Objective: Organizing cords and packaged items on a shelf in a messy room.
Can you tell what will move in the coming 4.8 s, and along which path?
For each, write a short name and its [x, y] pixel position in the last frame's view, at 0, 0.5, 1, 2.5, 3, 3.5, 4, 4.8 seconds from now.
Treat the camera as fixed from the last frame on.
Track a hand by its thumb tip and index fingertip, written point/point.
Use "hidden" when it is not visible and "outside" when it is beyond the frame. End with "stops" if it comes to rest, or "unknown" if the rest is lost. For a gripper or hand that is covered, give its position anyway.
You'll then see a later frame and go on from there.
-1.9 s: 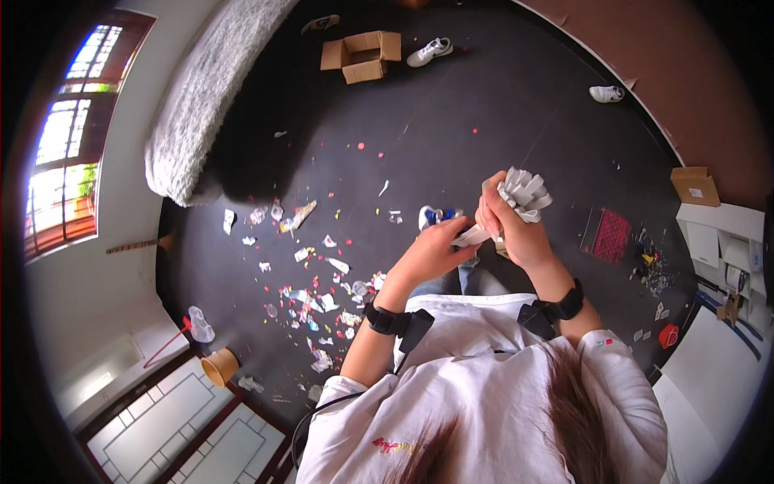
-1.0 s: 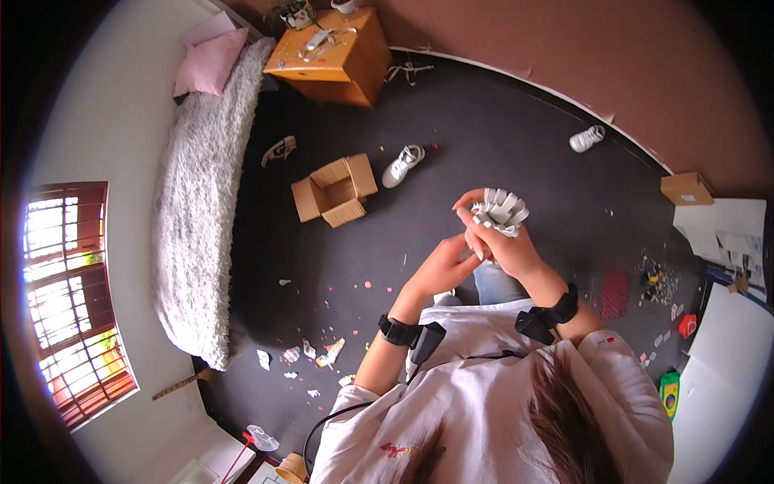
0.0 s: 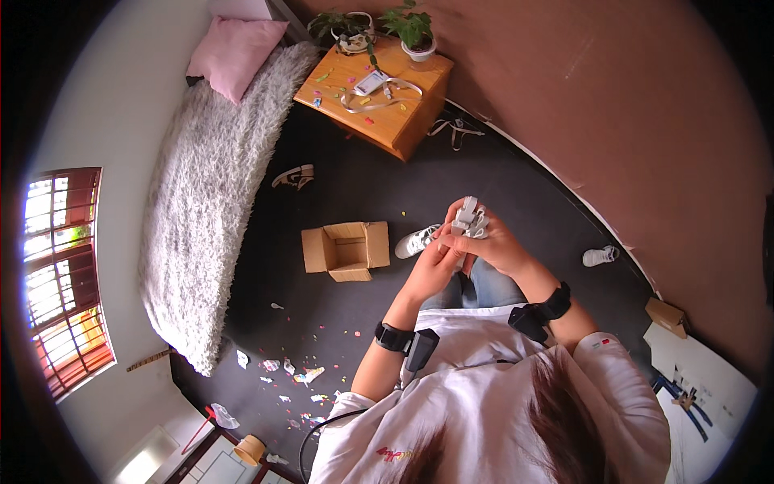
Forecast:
bundle of lanyards with white clips: [468, 223] [424, 121] [394, 114] [370, 136] [375, 134] [383, 125] [383, 123] [393, 129]
beige lanyard: [382, 97] [382, 97] [382, 97] [364, 75] [366, 54] [381, 102] hidden hidden
left hand: [461, 240]/[467, 253] [434, 136]/[445, 141] [405, 113]/[422, 114] [379, 129]/[391, 127] [384, 127]/[396, 124] [392, 119]/[405, 118] [396, 121]/[406, 119] [407, 130]/[419, 130]
right hand: [453, 240]/[454, 225] [410, 131]/[410, 128] [405, 88]/[405, 92] [398, 83]/[393, 74] [400, 53]/[394, 52] [384, 107]/[386, 108] [389, 118]/[396, 110] [396, 126]/[390, 121]

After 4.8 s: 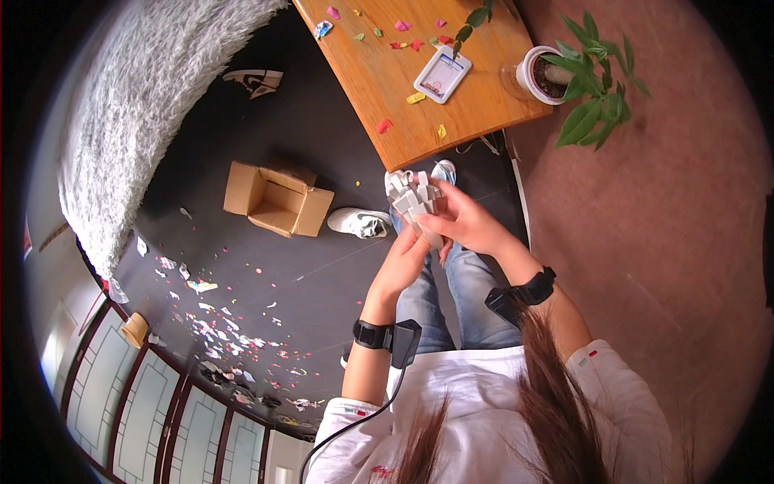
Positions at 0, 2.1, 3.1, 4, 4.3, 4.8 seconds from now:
bundle of lanyards with white clips: [415, 202] [499, 275] [428, 207] [426, 176] [427, 179] [442, 227]
beige lanyard: [481, 144] [481, 144] [481, 144] [461, 131] [462, 136] [493, 182]
left hand: [434, 224]/[448, 225] [511, 290]/[507, 305] [430, 212]/[434, 224] [432, 185]/[435, 195] [434, 188]/[436, 197] [450, 234]/[458, 246]
right hand: [424, 220]/[418, 175] [528, 260]/[506, 239] [490, 186]/[485, 184] [477, 151]/[481, 141] [477, 161]/[480, 158] [489, 186]/[492, 168]

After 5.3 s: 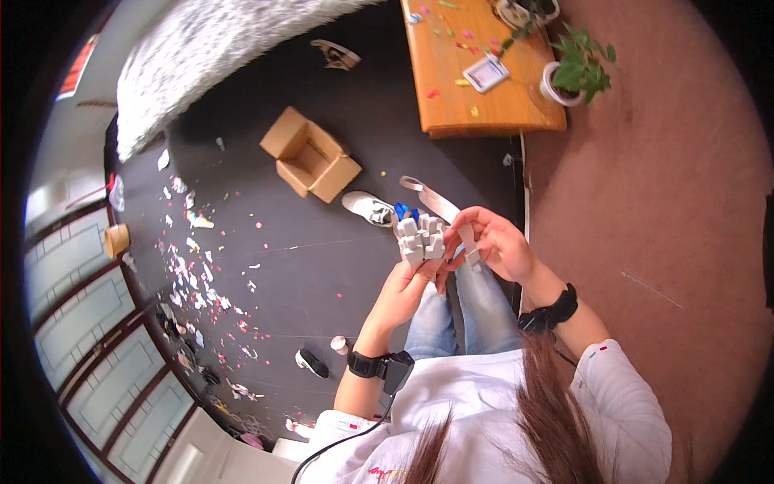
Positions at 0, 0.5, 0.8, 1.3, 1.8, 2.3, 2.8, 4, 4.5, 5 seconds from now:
bundle of lanyards with white clips: [418, 238] [333, 337] [351, 384] [381, 403] [381, 440] [381, 473] [382, 475] [365, 482] outside outside
beige lanyard: [447, 213] [385, 360] [382, 442] [395, 461] hidden hidden hidden hidden hidden hidden
left hand: [436, 257]/[446, 266] [355, 350]/[379, 342] [369, 389]/[390, 376] [402, 408]/[408, 392] [415, 438]/[411, 422] [403, 469]/[399, 460] [398, 471]/[399, 464] [372, 470]/[367, 466] outside outside
right hand: [482, 243]/[456, 223] [412, 338]/[395, 340] [406, 406]/[401, 400] [407, 435]/[400, 427] [399, 455]/[401, 444] [392, 483]/[393, 477] outside/[372, 472] outside outside outside

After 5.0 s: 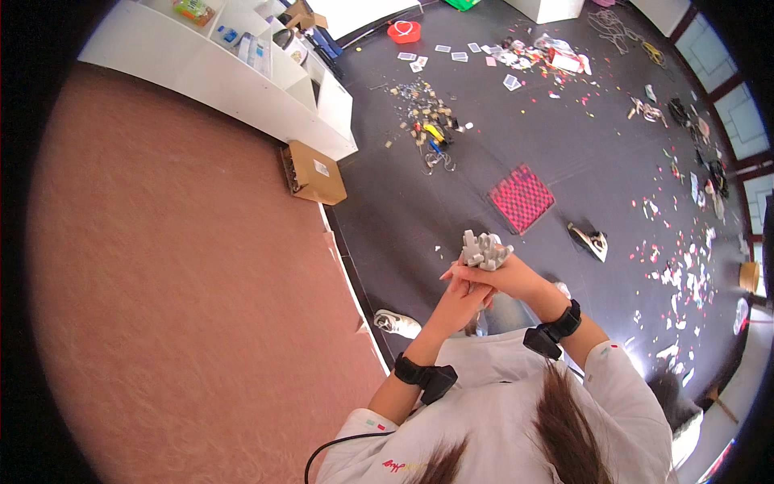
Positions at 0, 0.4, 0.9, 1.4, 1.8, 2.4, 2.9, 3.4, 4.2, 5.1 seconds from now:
bundle of lanyards with white clips: [484, 253] [496, 158] [506, 125] [442, 69] [468, 58] [500, 40] [522, 45] [491, 15] [546, 19] [608, 23]
left hand: [488, 278]/[490, 280] [503, 202]/[505, 215] [491, 164]/[493, 159] [441, 111]/[441, 104] [448, 99]/[446, 99] [497, 75]/[507, 63] [504, 74]/[502, 78] [474, 37]/[480, 40] [531, 33]/[543, 35] [597, 26]/[603, 32]
right hand: [460, 269]/[455, 276] [470, 172]/[476, 172] [479, 122]/[480, 115] [413, 55]/[418, 55] [439, 34]/[446, 33] [492, 15]/[499, 16] [513, 15]/[519, 15] outside [543, 4]/outside [598, 8]/[591, 8]

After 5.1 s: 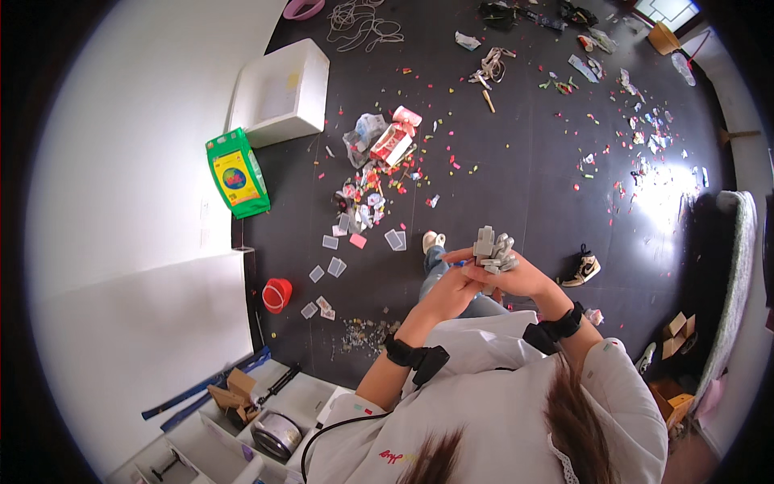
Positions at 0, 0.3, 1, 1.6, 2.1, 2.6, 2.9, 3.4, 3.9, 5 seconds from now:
bundle of lanyards with white clips: [492, 252] [482, 195] [545, 90] [563, 55] [534, 18] [553, 7] outside [585, 16] [555, 45] [497, 51]
left hand: [486, 282]/[498, 277] [468, 215]/[478, 194] [532, 111]/[541, 101] [540, 70]/[546, 69] [521, 37]/[525, 37] [534, 23]/[540, 24] [544, 24]/[539, 19] [518, 55]/[514, 55] [490, 86]/[488, 86] [482, 78]/[478, 76]
right hand: [469, 268]/[454, 266] [454, 195]/[440, 188] [533, 77]/[526, 72] [556, 44]/[555, 36] [527, 6]/[524, 2] outside outside [581, 18]/[580, 19] [553, 48]/[549, 48] [499, 56]/[499, 58]

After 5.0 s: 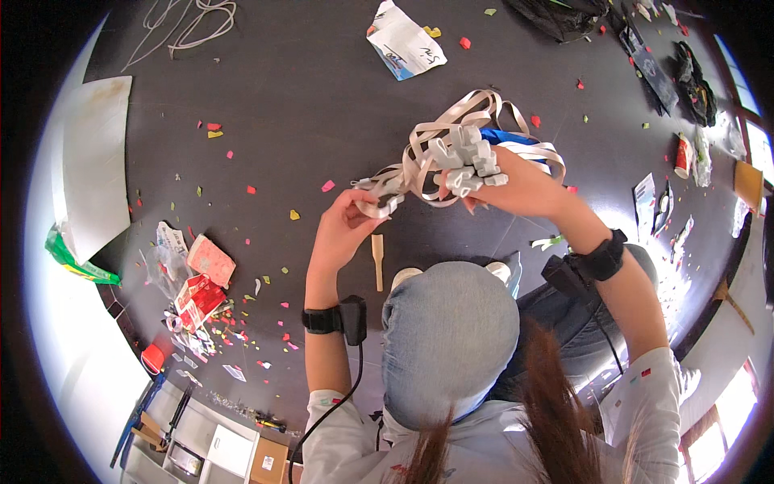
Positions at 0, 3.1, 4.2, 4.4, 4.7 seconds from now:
bundle of lanyards with white clips: [472, 157] [562, 155] [557, 156] [595, 153] [615, 155]
beige lanyard: [405, 179] [513, 236] [503, 199] [515, 180] [546, 191]
left hand: [379, 216]/[372, 199] [463, 235]/[455, 201] [467, 206]/[470, 201] [435, 206]/[442, 204] [414, 219]/[422, 213]
right hand: [459, 193]/[460, 191] [525, 185]/[502, 165] [541, 158]/[528, 174] [630, 121]/[617, 157] [710, 152]/[694, 181]

